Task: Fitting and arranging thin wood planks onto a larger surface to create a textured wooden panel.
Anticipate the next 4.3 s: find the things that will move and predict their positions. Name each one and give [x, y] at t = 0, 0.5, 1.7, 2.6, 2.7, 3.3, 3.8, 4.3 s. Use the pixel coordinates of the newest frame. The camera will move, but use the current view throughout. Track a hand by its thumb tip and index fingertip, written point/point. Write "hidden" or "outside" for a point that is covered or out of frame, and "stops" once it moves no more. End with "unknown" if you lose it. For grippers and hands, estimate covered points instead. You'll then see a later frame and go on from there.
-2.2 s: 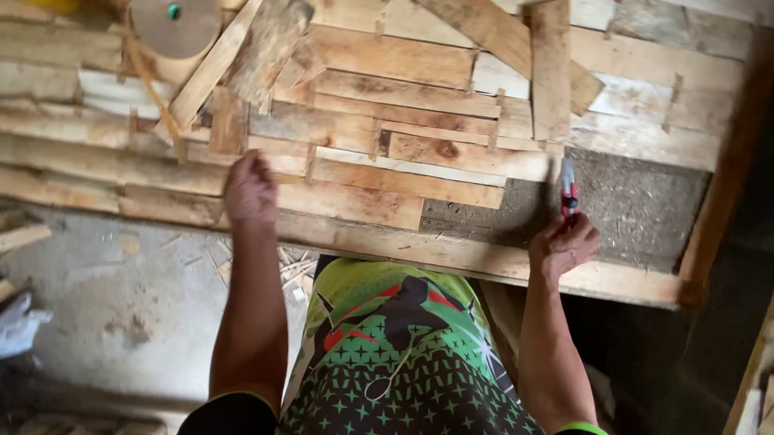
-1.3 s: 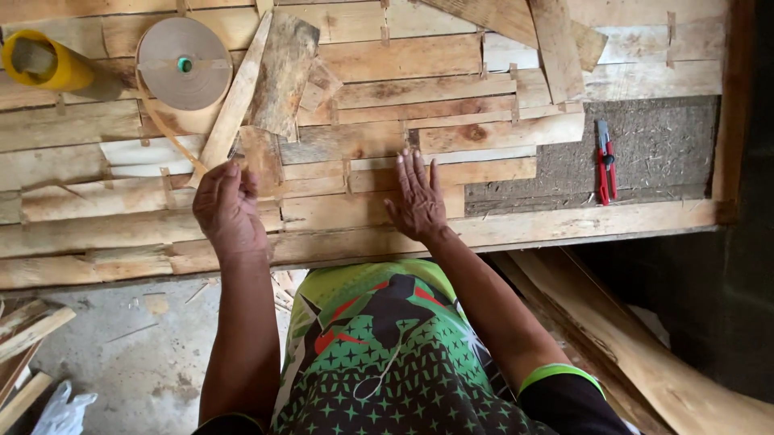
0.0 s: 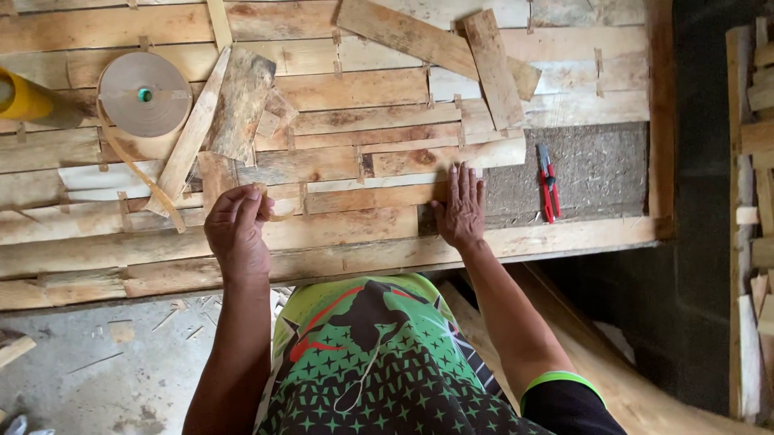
short strip of brown paper tape: [266, 208] [282, 222] [116, 296] [178, 324] [181, 321] [174, 304] [91, 348] [78, 357]
left hand: [255, 192]/[253, 191] [261, 205]/[259, 203] [74, 295]/[74, 296] [155, 319]/[156, 317] [157, 319]/[157, 317] [151, 299]/[145, 296] [77, 353]/[72, 350] [75, 359]/[75, 355]
right hand: [433, 201]/[456, 166] [437, 197]/[457, 162] [393, 184]/[400, 143] [316, 229]/[288, 197] [325, 232]/[299, 200] [301, 242]/[282, 213] [306, 272]/[310, 259] [311, 280]/[322, 255]

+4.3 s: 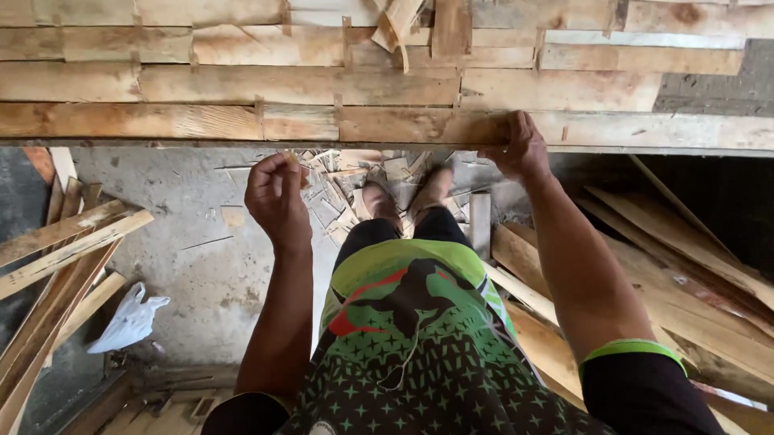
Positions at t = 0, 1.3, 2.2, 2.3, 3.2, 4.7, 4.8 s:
red utility knife: outside outside outside outside outside [256, 29] [245, 21]
short strip of brown paper tape: [294, 162] [345, 174] [379, 153] [387, 149] [387, 127] hidden [239, 129]
left hand: [293, 162]/[289, 160] [349, 178]/[351, 177] [380, 156]/[380, 152] [386, 150]/[385, 145] [383, 121]/[376, 118] [242, 123]/[244, 124] [235, 124]/[238, 125]
right hand: [482, 153]/[504, 125] [347, 175]/[331, 154] [582, 128]/[612, 111] [643, 135]/[673, 123] [753, 95]/[766, 103] [309, 41]/[289, 2] [306, 41]/outside

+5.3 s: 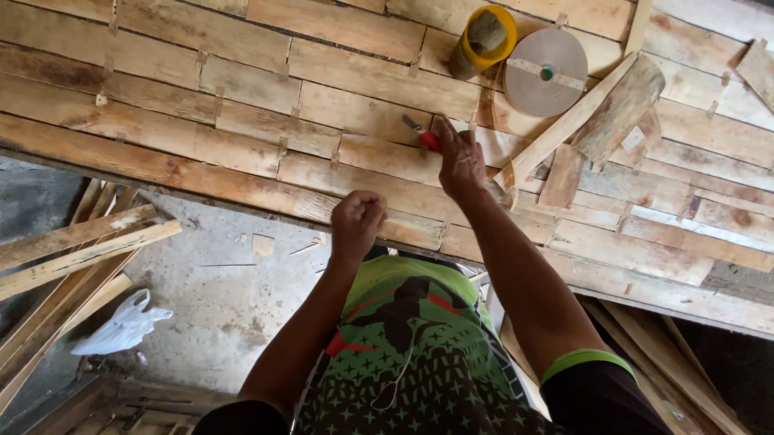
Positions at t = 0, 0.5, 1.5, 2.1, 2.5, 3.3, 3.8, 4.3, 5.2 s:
red utility knife: [427, 138] [458, 127] [456, 115] [480, 20] [485, 29] [485, 103] [473, 106] [495, 103] [517, 179]
yellow cup with sponge: [484, 41] [484, 41] [484, 41] [473, 41] [475, 49] [472, 118] [464, 118] [452, 119] [452, 119]
short strip of brown paper tape: [404, 194] [434, 164] [424, 154] [363, 163] [358, 165] [362, 168] [361, 171] [381, 162] [417, 136]
left hand: [383, 201]/[380, 201] [434, 163]/[433, 161] [427, 158]/[426, 163] [365, 162]/[364, 166] [359, 169]/[358, 172] [363, 169]/[362, 174] [361, 174]/[361, 178] [380, 163]/[379, 167] [415, 131]/[413, 137]
right hand: [446, 148]/[441, 115] [444, 146]/[444, 141] [441, 126]/[459, 115] [463, 63]/[502, 3] [465, 63]/[499, 21] [464, 134]/[499, 94] [450, 140]/[490, 91] [482, 112]/[518, 79] [517, 81]/[523, 79]

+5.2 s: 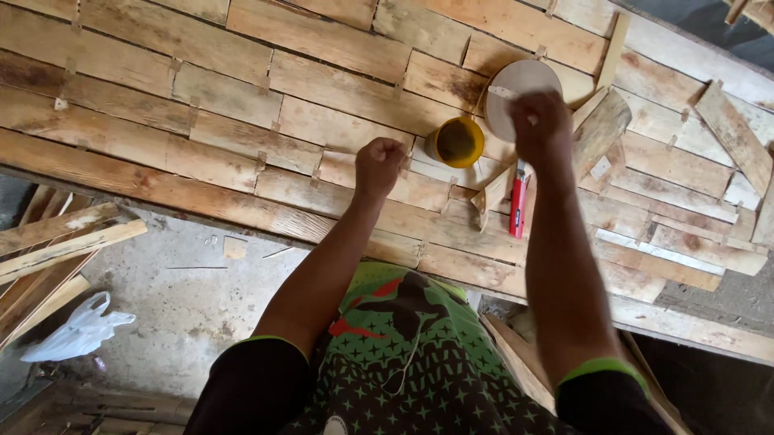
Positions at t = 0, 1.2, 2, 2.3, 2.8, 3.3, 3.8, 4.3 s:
short strip of brown paper tape: [408, 150] [410, 139] [404, 136] stops
left hand: [406, 145]/[404, 150] [408, 139]/[405, 149] [404, 135]/[394, 150] [402, 142]/[393, 152] [403, 132]/[392, 149] [408, 134]/[390, 151] [408, 128]/[389, 154] [401, 142]/[393, 154]
right hand: [511, 106]/[517, 104] [419, 127]/[417, 126] [414, 130]/[411, 126] [408, 133]/[409, 117] [408, 134]/[413, 112] [404, 130]/[411, 110] [405, 129]/[411, 108] [405, 117]/[412, 104]

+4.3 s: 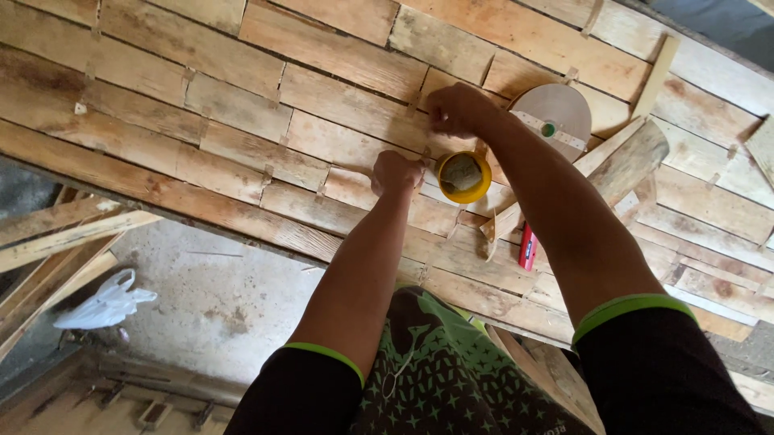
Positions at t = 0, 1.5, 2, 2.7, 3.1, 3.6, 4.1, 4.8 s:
red utility knife: [528, 245] [475, 252] [473, 214] [467, 204] [467, 206] [467, 203] [463, 200] [459, 197]
short strip of brown paper tape: [427, 153] [434, 175] [448, 172] [443, 173] [437, 177] [436, 176] [444, 161] [450, 167]
left hand: [428, 162]/[420, 176] [436, 167]/[435, 173] [445, 176]/[443, 182] [436, 170]/[435, 180] [432, 170]/[435, 177] [433, 165]/[431, 168] [436, 166]/[430, 166] [442, 172]/[438, 173]
right hand: [436, 135]/[443, 123] [473, 265]/[479, 244] [474, 246]/[478, 214] [475, 233]/[477, 204] stops

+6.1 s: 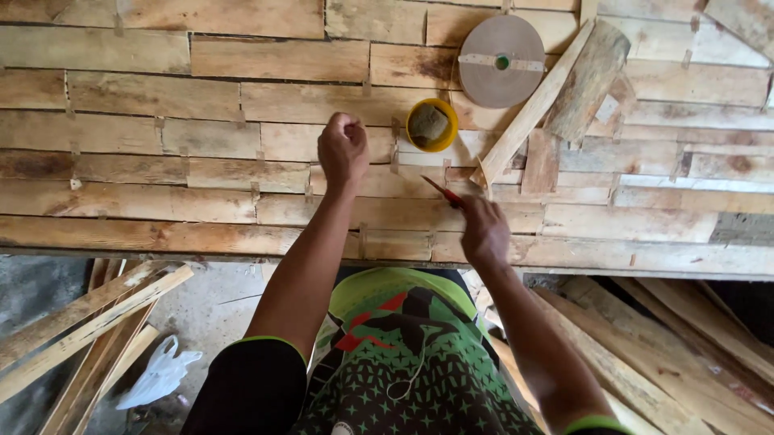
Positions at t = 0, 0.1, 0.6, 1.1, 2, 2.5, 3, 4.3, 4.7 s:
red utility knife: [447, 195] [469, 206] [499, 213] [491, 218] stops
short strip of brown paper tape: [362, 124] [365, 124] [354, 116] [362, 97] [351, 53] [356, 59] [351, 59] [352, 68] [353, 82]
left hand: [358, 125]/[356, 123] [361, 125]/[360, 125] [353, 115]/[352, 115] [357, 98]/[346, 87] [353, 57]/[353, 74] [360, 73]/[357, 79] [352, 61]/[346, 85] [351, 58]/[351, 72] [350, 71]/[350, 77]
right hand: [468, 209]/[458, 202] [482, 217]/[477, 210] [520, 229]/[515, 217] [429, 81]/[427, 77] [346, 34]/[350, 36] [354, 40]/[354, 43] [354, 42]/[358, 36] [456, 67]/[458, 56] [490, 222]/[504, 196]

